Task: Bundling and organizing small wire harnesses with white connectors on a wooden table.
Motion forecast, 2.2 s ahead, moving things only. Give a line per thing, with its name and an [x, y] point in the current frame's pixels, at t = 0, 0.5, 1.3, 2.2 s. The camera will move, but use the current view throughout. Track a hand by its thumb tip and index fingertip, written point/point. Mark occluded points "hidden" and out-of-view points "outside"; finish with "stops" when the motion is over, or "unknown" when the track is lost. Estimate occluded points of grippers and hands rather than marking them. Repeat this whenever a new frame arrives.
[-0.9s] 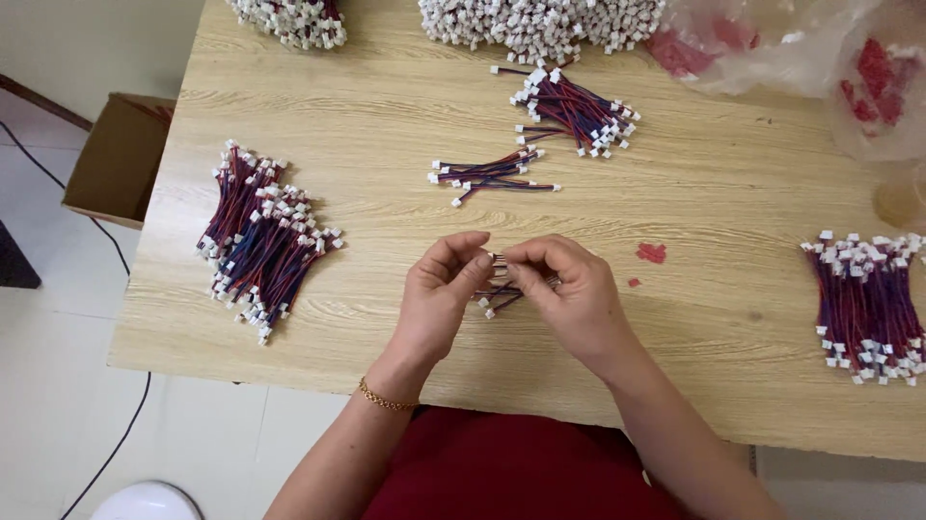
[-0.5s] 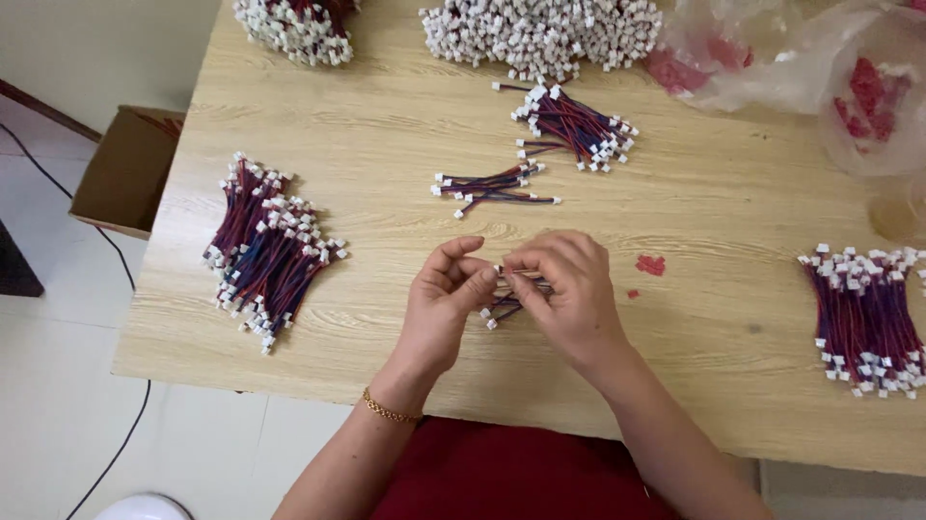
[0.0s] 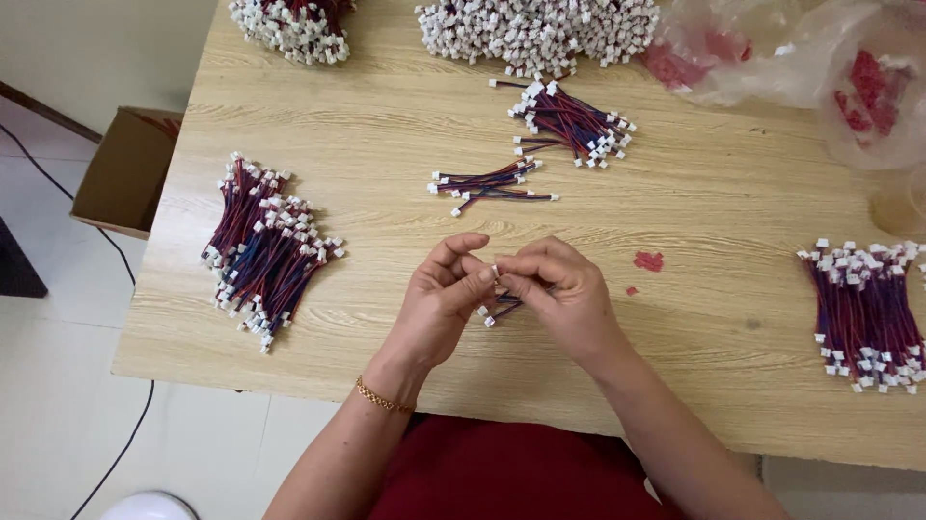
red and blue wire harness with white connectors: [505, 272] [512, 272] [516, 289] [479, 325]
left hand: [493, 272]/[484, 241] [497, 273]/[495, 253] [485, 290]/[487, 280] [473, 339]/[466, 310]
right hand: [498, 278]/[496, 263] [511, 277]/[507, 269] [540, 282]/[536, 274] [484, 361]/[471, 357]

